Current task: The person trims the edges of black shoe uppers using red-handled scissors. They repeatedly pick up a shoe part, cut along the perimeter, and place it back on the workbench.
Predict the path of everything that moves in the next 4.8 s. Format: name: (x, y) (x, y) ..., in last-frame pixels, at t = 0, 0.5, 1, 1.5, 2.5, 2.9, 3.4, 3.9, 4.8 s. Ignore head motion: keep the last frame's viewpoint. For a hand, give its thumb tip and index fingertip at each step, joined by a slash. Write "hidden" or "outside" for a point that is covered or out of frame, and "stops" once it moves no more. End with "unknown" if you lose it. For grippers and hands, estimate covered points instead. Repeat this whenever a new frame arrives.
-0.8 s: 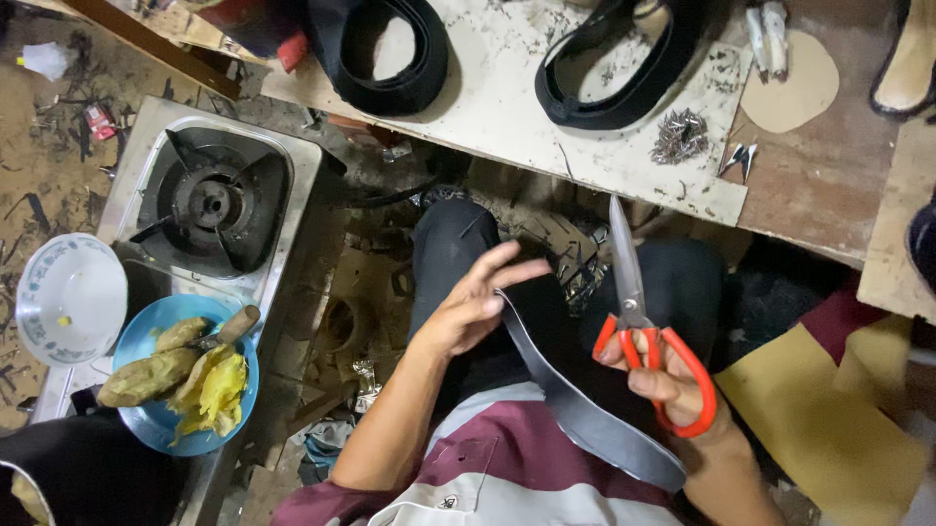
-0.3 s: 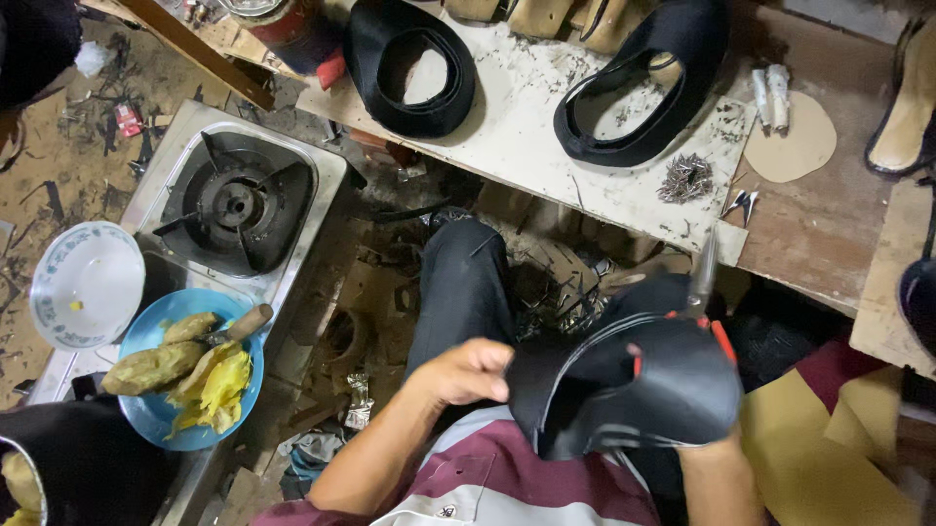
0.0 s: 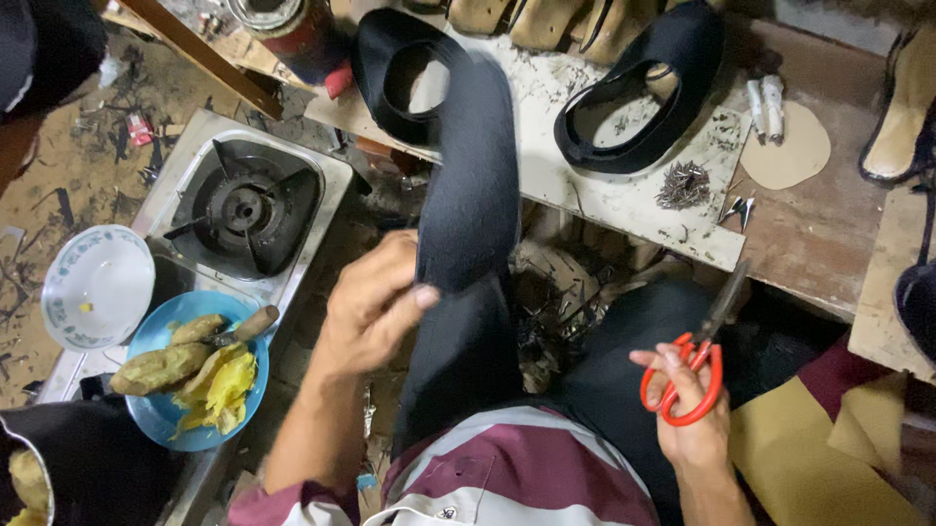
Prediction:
red-handled scissors: (699, 351) (674, 381) (643, 372) (642, 372) (615, 391) (606, 379) (609, 421) (618, 515) (657, 392)
black shoe upper: (471, 175) (404, 67) (404, 80) stops
black shoe upper: (641, 92) (641, 92) (641, 92) (643, 106) (598, 280) (574, 325) (555, 333) (546, 410) (601, 307)
left hand: (427, 300)/(433, 277) (452, 137)/(467, 104) (545, 201)/(580, 155) (572, 187)/(568, 177) (537, 294)/(538, 256) (539, 334)/(550, 292) (530, 351)/(536, 327) (537, 432)/(538, 405) (580, 325)/(582, 304)
right hand: (673, 360)/(661, 346) (654, 399)/(640, 385) (619, 392)/(611, 382) (619, 391)/(611, 381) (592, 424)/(610, 390) (581, 407)/(607, 391) (592, 457)/(625, 435) outside (641, 423)/(687, 387)

